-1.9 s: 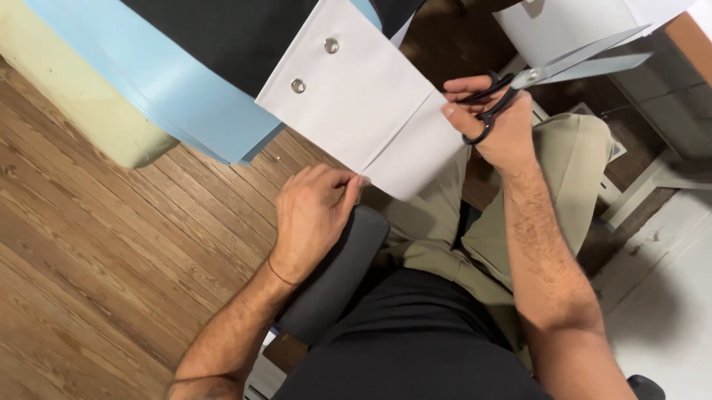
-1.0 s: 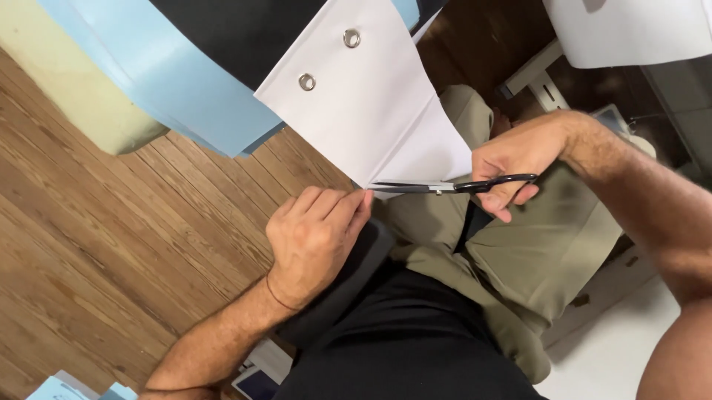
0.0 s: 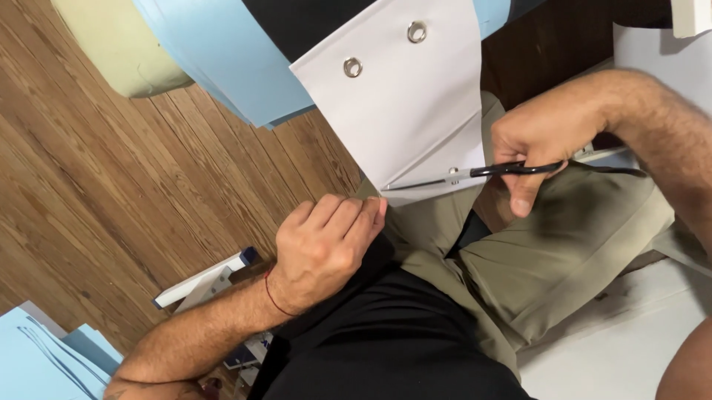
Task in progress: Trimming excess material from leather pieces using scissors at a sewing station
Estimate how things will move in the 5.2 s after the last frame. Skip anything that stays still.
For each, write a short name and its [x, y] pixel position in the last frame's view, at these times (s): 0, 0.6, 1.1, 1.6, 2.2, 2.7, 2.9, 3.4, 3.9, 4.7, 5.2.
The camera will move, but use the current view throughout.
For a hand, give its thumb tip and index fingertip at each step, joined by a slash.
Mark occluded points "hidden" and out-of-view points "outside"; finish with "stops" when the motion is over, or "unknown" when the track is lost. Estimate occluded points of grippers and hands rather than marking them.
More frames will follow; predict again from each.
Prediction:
black-handled scissors: [456, 174] [468, 185] [474, 183] [457, 239] [444, 248] [488, 247] [552, 183] [667, 164] [614, 101] [498, 52] [537, 100]
black and white leather strip with eyelets: [392, 73] [400, 61] [398, 59] [381, 66] [363, 92] [331, 58] stops
left hand: [384, 198]/[365, 215] [373, 211]/[373, 196] [387, 201]/[385, 196] [379, 207]/[374, 208] [376, 218]/[369, 220] [292, 183]/[301, 169] [310, 188]/[302, 138] [425, 107]/[417, 96] [478, 41]/outside [424, 106]/[424, 102] [494, 58]/[479, 87]
right hand: [521, 223]/[542, 201] [527, 233]/[537, 226] [530, 235]/[537, 232] [499, 305]/[527, 315] [459, 309]/[523, 326] [496, 313]/[552, 323] [507, 255]/[516, 256] [527, 229]/[534, 164] [499, 159]/[508, 111] [407, 78]/[422, 65] [430, 141]/[447, 127]

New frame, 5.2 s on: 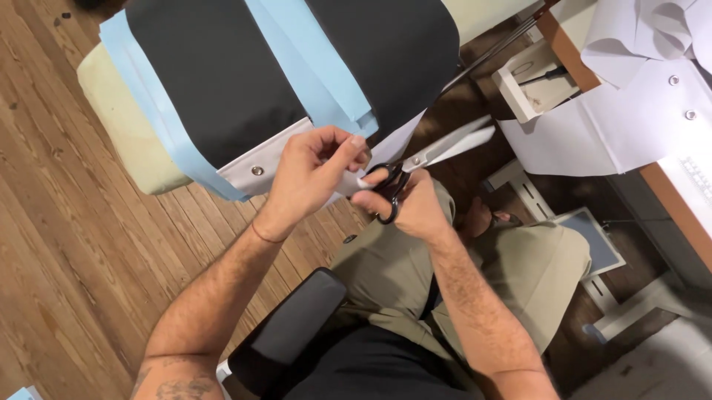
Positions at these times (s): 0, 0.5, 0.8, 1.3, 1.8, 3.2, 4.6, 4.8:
black-handled scissors: [416, 161] [385, 193] [375, 177] [367, 177] [354, 184] [701, 306] outside outside
left hand: [361, 137]/[362, 153] [340, 160]/[335, 171] [344, 168]/[338, 178] [341, 172]/[336, 182] [339, 175]/[334, 185] [608, 136]/[611, 105] outside outside
right hand: [355, 194]/[367, 185] [438, 186]/[420, 249] [425, 171]/[411, 236] [418, 171]/[404, 236] [394, 204]/[389, 240] [659, 330]/[611, 289] outside outside

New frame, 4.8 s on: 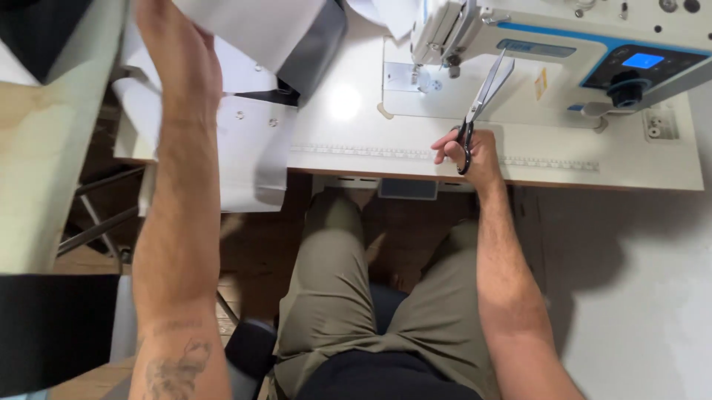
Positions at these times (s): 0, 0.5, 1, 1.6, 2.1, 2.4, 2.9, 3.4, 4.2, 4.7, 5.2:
black-handled scissors: [473, 111] [458, 116] [439, 135] [444, 120] [434, 156] [460, 161] [449, 154] [446, 135] [472, 134] [423, 168] [378, 183]
black and white leather strip with eyelets: [284, 39] [351, 100] [352, 74] [346, 73] [348, 61] [350, 73] [353, 67] [343, 76] [358, 92] [358, 92] [348, 94]
left hand: [264, 54]/[281, 38] [375, 198]/[381, 194] [339, 126]/[316, 136] [320, 117]/[303, 112] [406, 112]/[413, 102] [409, 115]/[400, 115] [409, 83]/[407, 90] [412, 83]/[409, 92] [336, 99]/[330, 112] [343, 163]/[332, 150] [333, 153]/[328, 155]
right hand: [442, 144]/[434, 147] [419, 151]/[422, 136] [416, 157]/[422, 142] [427, 150]/[435, 172] [418, 182]/[424, 172] [439, 188]/[444, 180] [437, 179]/[478, 192] [439, 164]/[487, 171] [464, 164]/[511, 171] [429, 201]/[441, 220] [375, 212]/[403, 233]

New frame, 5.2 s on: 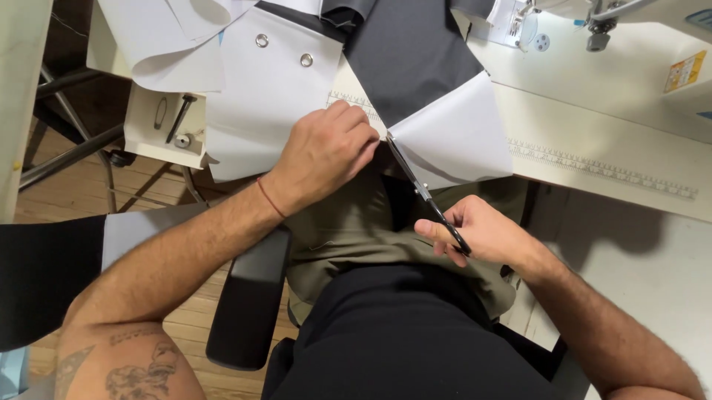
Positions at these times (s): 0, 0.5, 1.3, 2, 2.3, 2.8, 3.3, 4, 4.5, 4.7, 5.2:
black-handled scissors: [424, 192] [417, 184] [552, 166] [548, 111] [540, 107] [564, 115] [454, 203] [617, 223] [504, 151] [545, 161] [545, 183]
black and white leather strip with eyelets: [414, 61] [411, 65] [433, 61] [440, 93] [443, 94] [452, 79] [418, 72] [433, 58] [425, 34] [450, 56] [458, 94]
left hand: [375, 141]/[367, 141] [377, 140]/[367, 144] [360, 141]/[345, 115] [516, 33]/[513, 40] [514, 29]/[513, 37] outside outside [309, 19]/[301, 11] [366, 76]/[322, 52] [365, 68]/[325, 52] [404, 99]/[375, 80]
right hand: [413, 232]/[439, 260] [407, 221]/[433, 251] [535, 213]/[545, 235] [535, 159]/[604, 164] [535, 152]/[601, 156] [547, 152]/[575, 147] [451, 221]/[461, 160] [546, 244]/[548, 188] [461, 200]/[465, 144] [497, 209]/[492, 154] [509, 234]/[492, 176]

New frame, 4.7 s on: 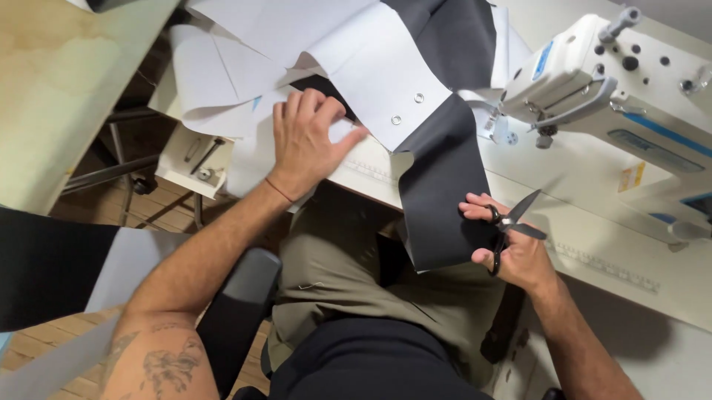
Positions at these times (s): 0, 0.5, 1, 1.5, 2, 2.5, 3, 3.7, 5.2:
black-handled scissors: [505, 223] [505, 242] [490, 166] [470, 141] [469, 131] [404, 214] [386, 200] [393, 197] [520, 210]
black and white leather strip with eyelets: [428, 131] [434, 160] [434, 144] [422, 134] [415, 132] [417, 141] [417, 144] [418, 145] [419, 154]
left hand: [365, 133]/[336, 118] [395, 161]/[374, 144] [400, 93]/[393, 114] [377, 168]/[376, 156] [378, 150]/[375, 143] [378, 161]/[370, 156] [375, 167]/[368, 161] [376, 170]/[374, 163] [223, 112]/[220, 98]
right hand: [463, 260]/[463, 214] [472, 283]/[462, 232] [456, 194]/[430, 165] [441, 184]/[414, 163] [432, 168]/[412, 155] [438, 218]/[413, 286] [387, 210]/[385, 273] [387, 211]/[392, 262] [508, 238]/[472, 269]

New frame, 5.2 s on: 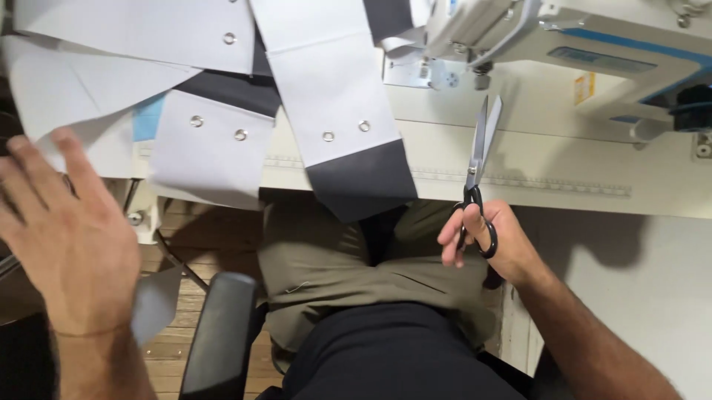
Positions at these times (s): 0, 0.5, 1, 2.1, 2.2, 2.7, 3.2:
black-handled scissors: [473, 173] [453, 207] [472, 192] [483, 222] [480, 228] [429, 244] [424, 246]
black and white leather strip with eyelets: [349, 140] [354, 145] [358, 154] [379, 175] [384, 185] [381, 213] [381, 210]
left hand: [96, 169]/[82, 155] [344, 164]/[343, 120] [367, 186]/[356, 147] [389, 226]/[403, 225] [388, 235]/[404, 235] [379, 263]/[385, 259] [379, 262]/[382, 257]
right hand: [465, 212]/[440, 246] [434, 242]/[431, 259] [430, 244]/[432, 235] [464, 258]/[504, 238] [461, 258]/[504, 236] [410, 281]/[469, 242] [403, 287]/[462, 251]

